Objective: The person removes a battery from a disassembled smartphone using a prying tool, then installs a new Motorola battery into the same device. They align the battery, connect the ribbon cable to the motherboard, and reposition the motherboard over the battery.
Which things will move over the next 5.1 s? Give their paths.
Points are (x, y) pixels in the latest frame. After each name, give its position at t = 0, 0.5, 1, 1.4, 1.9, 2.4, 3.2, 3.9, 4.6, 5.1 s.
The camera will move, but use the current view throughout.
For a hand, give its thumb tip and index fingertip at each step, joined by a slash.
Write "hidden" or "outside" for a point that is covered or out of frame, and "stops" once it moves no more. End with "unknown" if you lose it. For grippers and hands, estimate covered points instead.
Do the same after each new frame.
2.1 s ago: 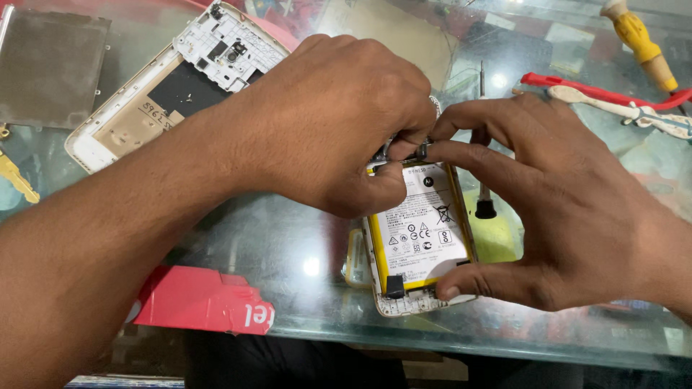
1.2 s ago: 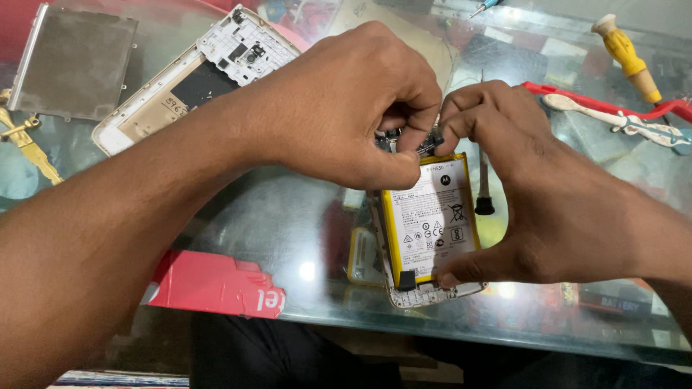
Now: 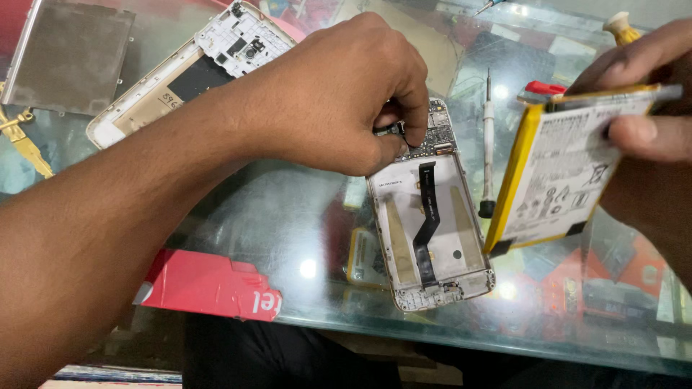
yellow-edged Motorola battery: (562, 171) (529, 175) (522, 156) (522, 156) (522, 156) (522, 156) (522, 156) (522, 156) (528, 183) (542, 187)
phone motherboard: (419, 133) (419, 133) (419, 132) (424, 133) (428, 134) (435, 132) (425, 131) (415, 134) (405, 130) (405, 130)
left hand: (385, 137)/(404, 133) (415, 166)/(398, 144) (392, 143)/(399, 137) (396, 146)/(408, 142) (391, 158)/(399, 150) (387, 170)/(370, 152) (392, 145)/(414, 135) (401, 121)/(417, 118) (386, 78)/(402, 68) (385, 84)/(403, 73)
right hand: (585, 121)/(589, 82) (548, 116)/(537, 93) (543, 130)/(541, 95) (448, 249)/(413, 209) (450, 253)/(416, 215) (446, 255)/(417, 216) (451, 250)/(420, 214) (500, 182)/(486, 159) (572, 237)/(524, 118) (569, 239)/(527, 113)

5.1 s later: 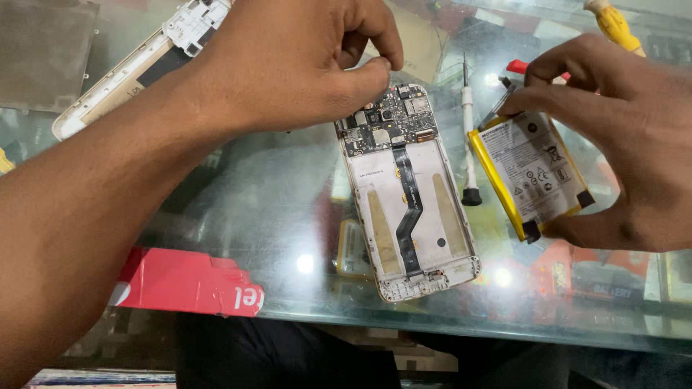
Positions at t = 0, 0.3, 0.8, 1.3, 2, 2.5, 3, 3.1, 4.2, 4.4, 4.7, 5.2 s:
yellow-edged Motorola battery: (530, 173) (514, 173) (428, 215) (420, 212) (410, 205) stops
phone motherboard: (386, 119) (386, 119) (386, 119) (386, 119) (399, 115) (400, 115) (400, 114) (401, 115) (403, 111) (399, 112) (392, 117) (392, 117)
left hand: (369, 72)/(387, 61) (376, 72)/(390, 56) (396, 72)/(408, 60) (400, 54)/(414, 26) (381, 84)/(397, 78) (377, 90)/(393, 89) (388, 103)/(386, 89) (387, 103)/(391, 86) (388, 113)/(401, 70) (378, 118)/(385, 69) (390, 191)/(398, 76) (376, 184)/(398, 78)
right hand: (558, 223)/(514, 98) (529, 238)/(505, 84) (461, 279)/(423, 150) (449, 281)/(425, 185) (446, 269)/(426, 201) (440, 270)/(431, 203) (439, 261)/(433, 199) (440, 264)/(436, 204) (484, 247)/(436, 212) (491, 236)/(441, 214) (476, 238)/(445, 213) (450, 298)/(394, 272)

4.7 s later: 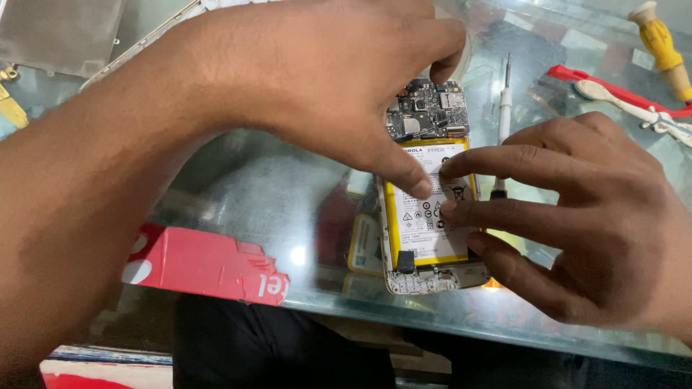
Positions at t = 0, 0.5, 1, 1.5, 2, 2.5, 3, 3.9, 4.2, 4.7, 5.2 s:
yellow-edged Motorola battery: (431, 203) (435, 202) (429, 201) (423, 205) (421, 206) stops
left hand: (408, 190)/(426, 73) (392, 181)/(425, 75) (389, 185)/(420, 77) (390, 190)/(412, 79) (385, 188)/(404, 135) (383, 187)/(412, 130) (386, 191)/(420, 138) (381, 191)/(416, 118) (383, 193)/(418, 123) (382, 193)/(414, 129) (373, 197)/(403, 143)
right hand: (490, 244)/(462, 216) (461, 302)/(409, 272) (451, 320)/(411, 274) (461, 232)/(444, 204) (455, 233)/(442, 210) (458, 221)/(448, 190) (453, 220)/(445, 153) (453, 220)/(446, 159) (453, 220)/(447, 159) (452, 222)/(445, 164) (452, 222)/(446, 176)

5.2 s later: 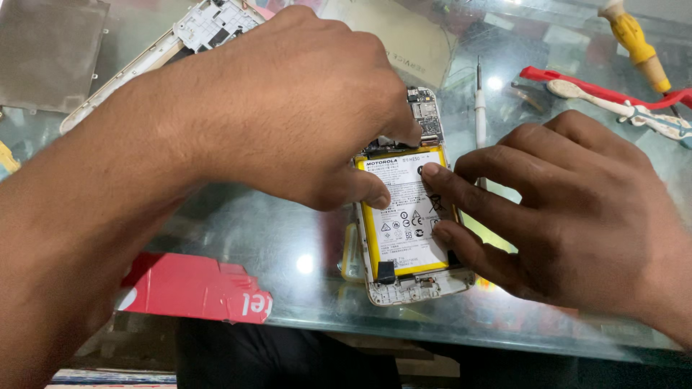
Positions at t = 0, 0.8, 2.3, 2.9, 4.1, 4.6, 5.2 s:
left hand: (363, 205)/(390, 149) (364, 202)/(398, 142) (391, 143)/(389, 131) (395, 143)/(388, 137) (415, 161)/(389, 136) (400, 142)/(403, 128) (385, 122)/(397, 105)

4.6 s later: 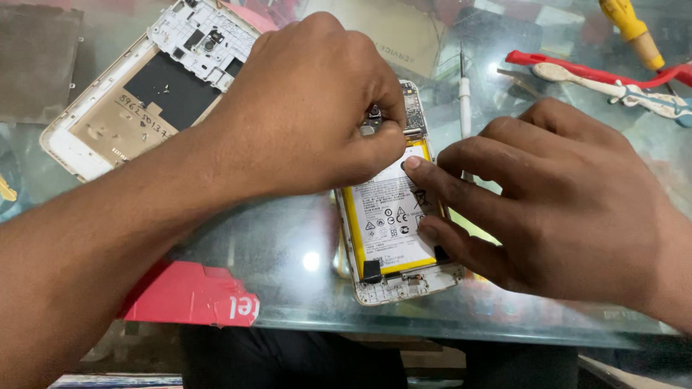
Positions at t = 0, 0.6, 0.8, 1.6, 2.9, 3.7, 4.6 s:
left hand: (390, 135)/(393, 120) (373, 116)/(386, 97) (378, 130)/(387, 117) (379, 141)/(390, 121) (379, 147)/(393, 137) (367, 141)/(384, 135) (376, 147)/(359, 136)
right hand: (432, 220)/(422, 177) (434, 219)/(423, 175) (436, 219)/(426, 174) (437, 219)/(424, 174) (434, 225)/(415, 170) (432, 220)/(413, 165) (433, 224)/(415, 160)

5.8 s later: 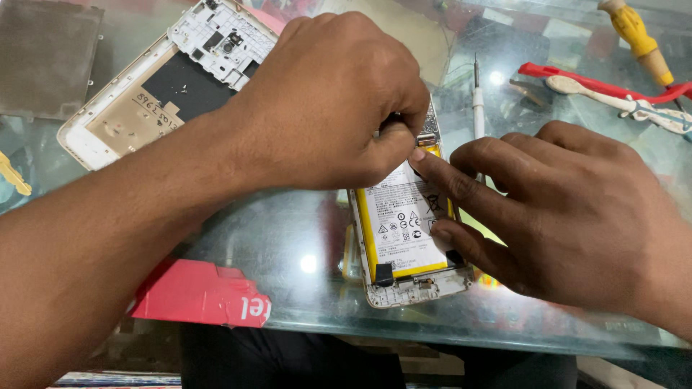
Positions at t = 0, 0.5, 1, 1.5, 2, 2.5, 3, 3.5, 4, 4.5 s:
yellow-edged Motorola battery: (405, 213) (404, 213) (407, 213) (406, 214) (420, 225) stops
phone motherboard: (429, 121) (429, 121) (429, 121) (404, 121) (395, 120) (405, 126) (414, 119) (425, 123) (421, 120) (421, 118)
left hand: (389, 130)/(398, 131) (391, 144)/(390, 140) (394, 146)/(385, 144) (367, 118)/(384, 88) (346, 124)/(371, 75) (372, 141)/(366, 101) (406, 137)/(425, 74) (419, 121)/(422, 95) (422, 123)/(443, 58) (416, 117)/(455, 88)
right hand: (440, 232)/(429, 169) (441, 230)/(426, 165) (441, 231)/(426, 164) (444, 220)/(445, 181) (446, 163)/(434, 115) (455, 172)/(438, 145) (454, 183)/(442, 146) (453, 202)/(441, 168) (458, 184)/(452, 143) (459, 199)/(437, 159)

